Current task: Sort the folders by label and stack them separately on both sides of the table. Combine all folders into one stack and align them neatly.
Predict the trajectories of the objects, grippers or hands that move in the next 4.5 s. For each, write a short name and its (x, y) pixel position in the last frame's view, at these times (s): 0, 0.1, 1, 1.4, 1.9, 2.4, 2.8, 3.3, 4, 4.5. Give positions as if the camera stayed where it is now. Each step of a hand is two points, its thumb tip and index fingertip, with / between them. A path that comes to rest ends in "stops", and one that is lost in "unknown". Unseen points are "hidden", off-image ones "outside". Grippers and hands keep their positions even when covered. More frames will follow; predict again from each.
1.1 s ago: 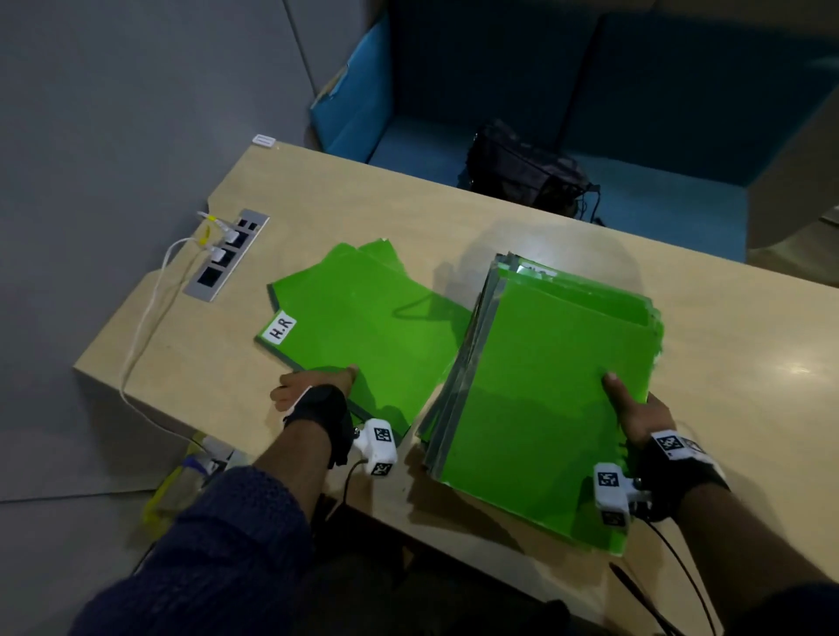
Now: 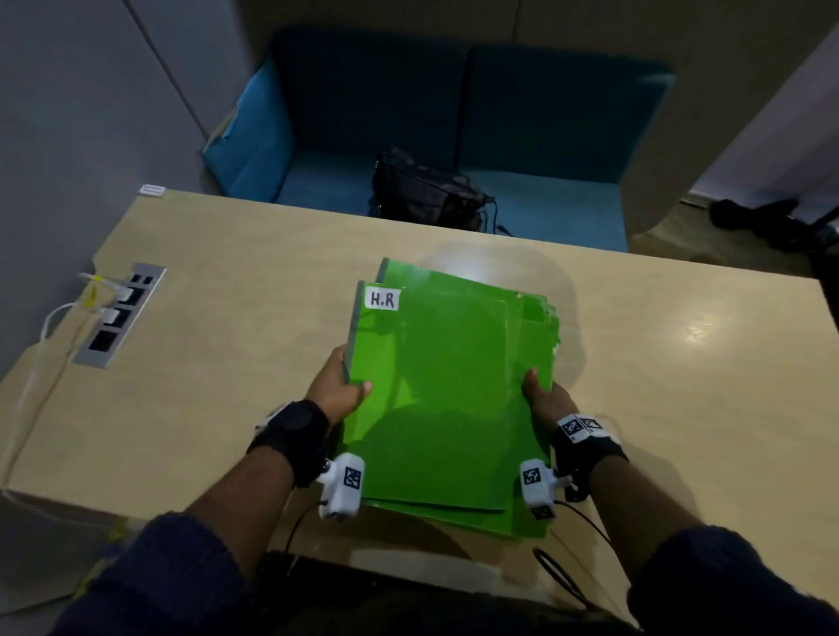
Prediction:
thick stack of green folders: (465, 397) (467, 397) (534, 315) (560, 328) (552, 339) (548, 348) (547, 356) (566, 367) (776, 504) (764, 514)
thin bunch of green H.R folders: (430, 396) (441, 400) (522, 356) (546, 377) (543, 389) (543, 388) (544, 394) (575, 380) (789, 505) (775, 514)
left hand: (373, 386)/(364, 352) (385, 386)/(376, 354) (455, 349)/(441, 288) (479, 339)/(413, 220) (479, 346)/(442, 247) (487, 346)/(467, 283) (477, 343)/(425, 258) (507, 322)/(492, 309) (724, 432)/(701, 443) (720, 433)/(667, 443)
right hand: (531, 362)/(527, 383) (534, 354)/(518, 396) (590, 361)/(616, 313) (698, 336)/(668, 306) (738, 305)/(709, 276) (686, 312)/(683, 257) (699, 325)/(674, 298) (706, 329)/(656, 341) outside (838, 459)/outside

